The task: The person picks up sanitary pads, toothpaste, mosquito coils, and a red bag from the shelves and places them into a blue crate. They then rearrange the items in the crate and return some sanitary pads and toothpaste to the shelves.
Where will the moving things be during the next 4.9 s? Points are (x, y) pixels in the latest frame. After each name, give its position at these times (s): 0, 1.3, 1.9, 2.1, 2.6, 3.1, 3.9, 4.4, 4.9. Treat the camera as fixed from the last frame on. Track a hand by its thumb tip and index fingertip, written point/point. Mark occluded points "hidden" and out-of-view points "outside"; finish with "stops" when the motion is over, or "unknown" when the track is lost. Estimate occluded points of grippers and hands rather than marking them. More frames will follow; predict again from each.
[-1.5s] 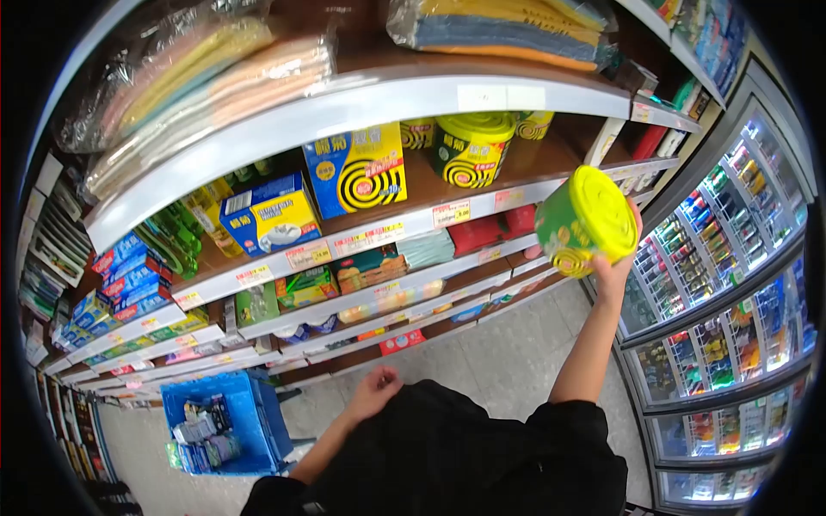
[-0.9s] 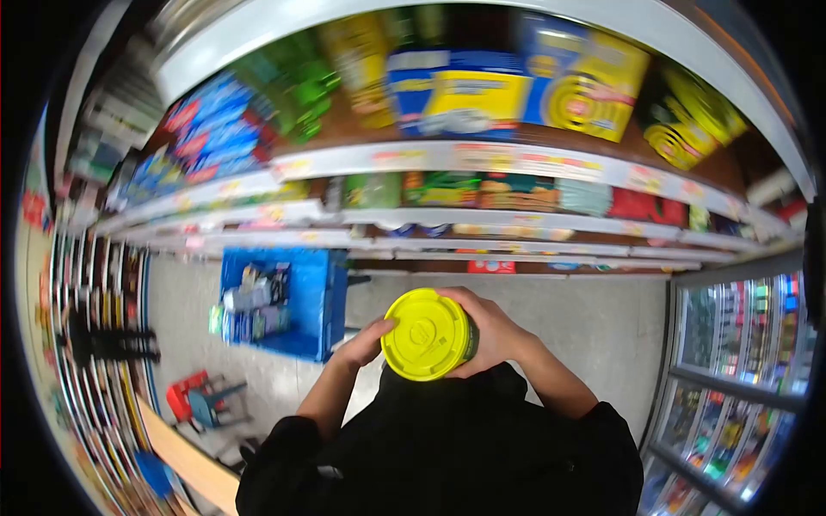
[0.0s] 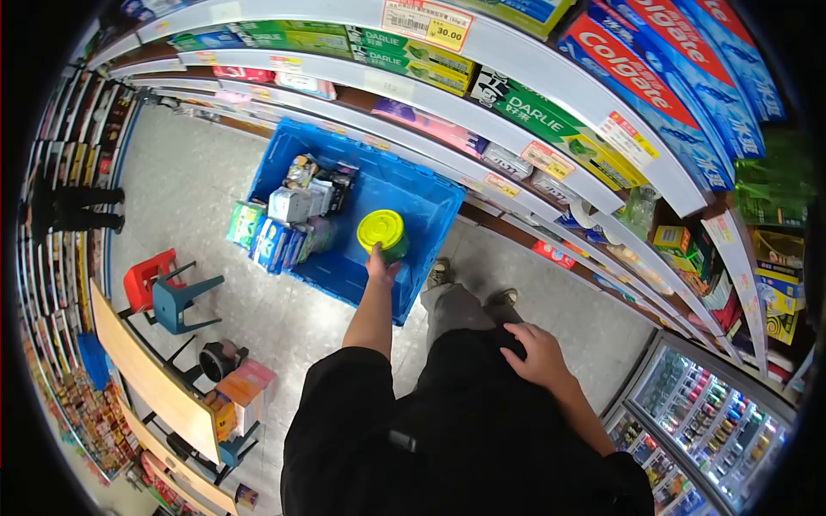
green mosquito coil tub with yellow lid: (383, 236) (379, 203) stops
dark green and yellow mosquito coil tub: (783, 325) (783, 325) (785, 330) (785, 324) (778, 368) (632, 360) (362, 196) (369, 198) (369, 198)
left hand: (377, 242)/(380, 245) (402, 221)/(399, 211) (535, 320)/(528, 312) (522, 308)/(516, 303) (530, 320)/(524, 313) (605, 357)/(597, 346) (359, 210)/(367, 214) (374, 212)/(377, 216) (452, 227)/(454, 226)
right hand: (507, 350)/(510, 328) (582, 338)/(592, 328) (790, 333)/(795, 358) (791, 327)/(795, 351) (776, 398)/(791, 379) (649, 404)/(677, 352) (497, 320)/(502, 291) (509, 335)/(516, 310) (680, 325)/(695, 322)

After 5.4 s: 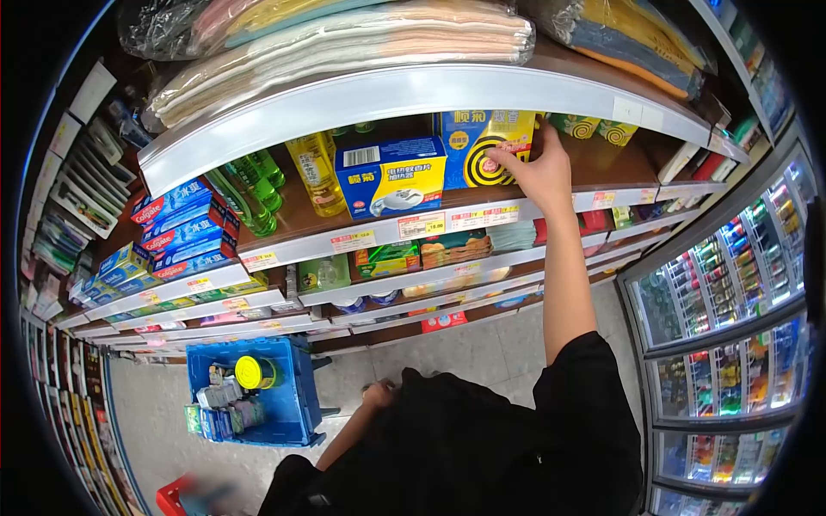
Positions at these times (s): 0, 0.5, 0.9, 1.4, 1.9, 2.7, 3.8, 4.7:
flat blue and yellow mosquito coil box: (488, 146) (549, 154) (423, 371) (281, 385) (241, 374) (244, 366) stops
flat blue and yellow mosquito coil box: hidden (465, 130) (465, 130) (465, 130) (465, 130) (465, 130) (505, 134) (296, 380)
left hand: (398, 389)/(392, 386) (397, 399)/(390, 394) (394, 388)/(393, 369) (275, 403)/(278, 398) (234, 385)/(239, 382) (265, 374)/(264, 372) (390, 398)/(385, 393) (287, 403)/(290, 393)
right hand: (498, 150)/(530, 124) (552, 174)/(575, 148) (432, 361)/(429, 333) (287, 388)/(290, 379) (314, 391)/(319, 382) (348, 353)/(346, 348) (523, 147)/(544, 126) (291, 389)/(290, 379)

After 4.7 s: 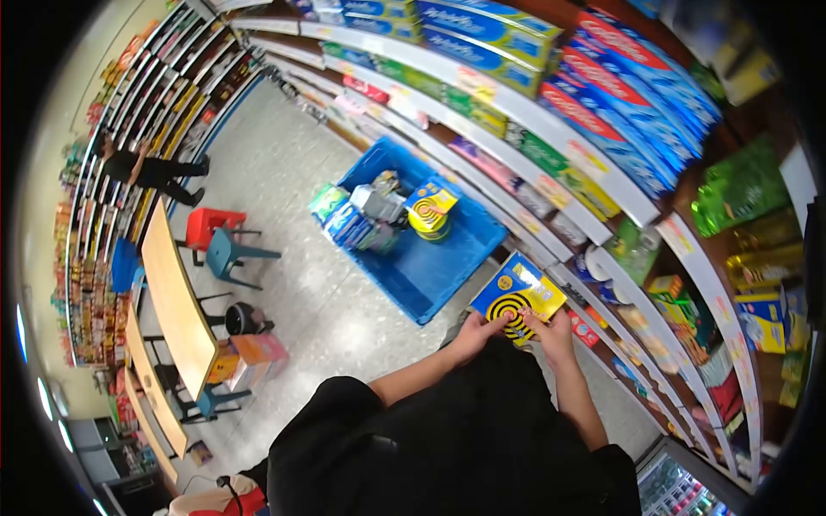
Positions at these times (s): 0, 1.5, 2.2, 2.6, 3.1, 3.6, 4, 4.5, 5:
flat blue and yellow mosquito coil box: (518, 299) (430, 204) (430, 204) (430, 204) (430, 204) hidden hidden hidden hidden
flat blue and yellow mosquito coil box: hidden (795, 333) (796, 361) (740, 441) (533, 303) (426, 202) stops
blue and yellow electric mosquito repeller box: (761, 322) (761, 322) (761, 322) (761, 322) (761, 322) (761, 322) (761, 322) (761, 322) (775, 333)
left hand: (504, 320)/(508, 309) (499, 325)/(502, 320) (529, 368)/(525, 359) (560, 377)/(569, 361) (508, 324)/(511, 317) (417, 217)/(419, 220) (428, 220)/(424, 219) (481, 279)/(486, 276) (550, 354)/(552, 349)
right hand: (526, 316)/(529, 303) (734, 396)/(735, 400) (786, 365)/(791, 364) (727, 452)/(734, 446) (535, 328)/(542, 315) (487, 337)/(495, 322) (517, 346)/(527, 335) (743, 363)/(767, 380) (768, 359)/(790, 352)

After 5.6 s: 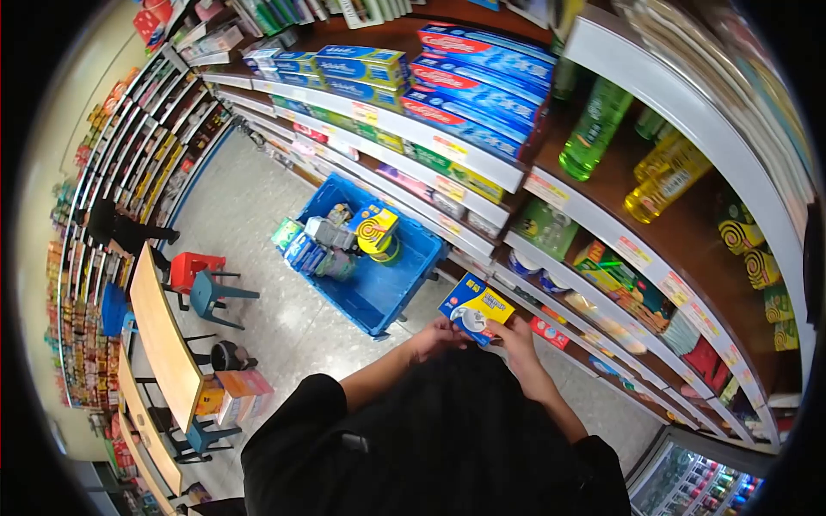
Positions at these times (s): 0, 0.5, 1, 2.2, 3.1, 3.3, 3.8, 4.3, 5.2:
blue and yellow electric mosquito repeller box: (476, 308) (369, 260) (375, 221) stops
blue container with white top: (523, 264) hidden hidden hidden (515, 280) (460, 302) (376, 271) (395, 270) (414, 261)
left hand: (459, 334)/(468, 325) (367, 260)/(365, 263) (370, 229)/(365, 232) (428, 320)/(431, 310) (516, 299)/(504, 258) (457, 327)/(442, 283) (384, 271)/(360, 279) (407, 265)/(385, 278) (437, 283)/(439, 275)
right hand: (488, 326)/(492, 315) (400, 320)/(410, 306) (437, 320)/(444, 317) (451, 333)/(462, 328) (535, 400)/(543, 409) (525, 395)/(528, 406) (496, 406)/(493, 412) (478, 409)/(481, 419) (496, 420)/(500, 427)

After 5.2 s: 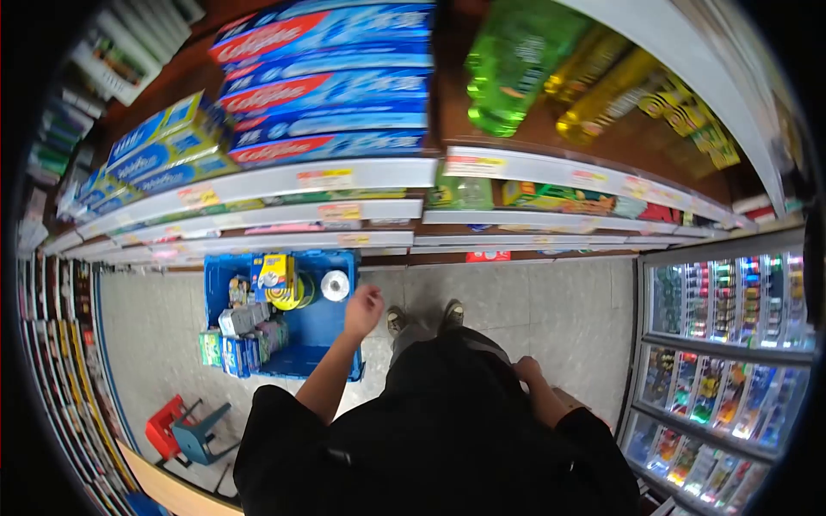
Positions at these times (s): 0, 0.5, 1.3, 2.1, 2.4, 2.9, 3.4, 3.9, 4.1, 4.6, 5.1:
blue container with white top: hidden hidden (417, 309) (323, 292) (332, 282) stops
red bag: hidden hidden hidden hidden hidden (674, 214) (674, 214) (676, 214) (676, 214) (684, 237) (450, 303)
left hand: (380, 299)/(377, 291) (497, 233)/(485, 209) (427, 328)/(391, 294) (341, 290)/(313, 305) (343, 291)/(338, 289) (345, 293)/(339, 289) (452, 334)/(443, 331) (423, 346)/(418, 348) (422, 348)/(416, 349) (438, 335)/(432, 335) (466, 329)/(463, 316)
right hand: (512, 365)/(519, 367) (530, 368)/(533, 369) (510, 345)/(514, 345) (497, 359)/(500, 361) (500, 363)/(503, 365) (514, 346)/(516, 344) (635, 248)/(630, 253) (676, 216)/(676, 219) (678, 214)/(674, 218) (688, 269)/(687, 257) (489, 320)/(478, 315)

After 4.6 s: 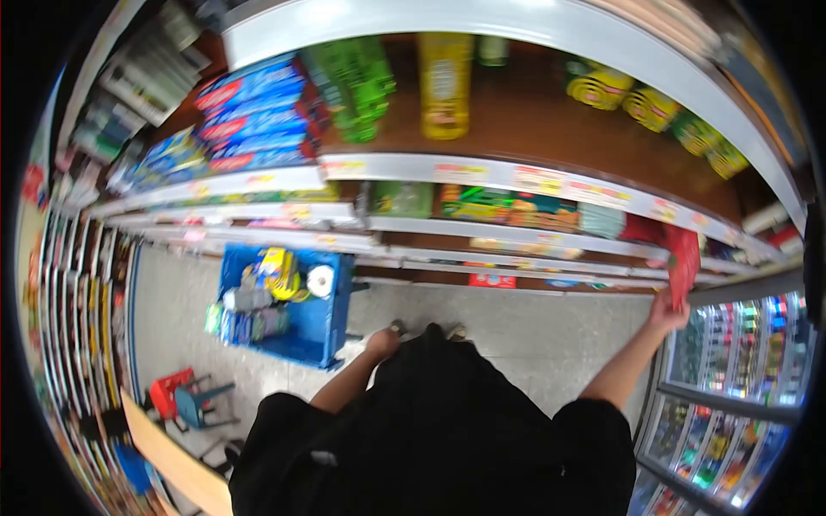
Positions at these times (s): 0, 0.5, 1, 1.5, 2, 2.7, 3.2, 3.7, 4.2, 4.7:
red bag: (681, 263) (391, 304) (298, 298) (300, 279) (312, 279) (310, 280) (310, 280) (310, 280) (310, 280) hidden
red bag: (643, 231) (643, 231) (643, 231) (643, 231) (643, 231) (643, 231) (647, 232) (634, 279) (350, 300) (310, 280)
left hand: (397, 340)/(395, 340) (393, 327)/(398, 317) (297, 301)/(297, 301) (296, 287)/(298, 284) (316, 289)/(321, 301) (379, 329)/(373, 332) (394, 343)/(391, 346) (395, 337)/(394, 333) (343, 305)/(343, 298) (303, 287)/(309, 288)
right hand: (683, 301)/(683, 287) (427, 327)/(419, 321) (336, 334)/(341, 328) (391, 345)/(398, 342) (393, 347)/(400, 344) (568, 284)/(564, 286) (645, 224)/(645, 235) (654, 314)/(656, 295) (369, 322)/(365, 315) (355, 334)/(363, 333)

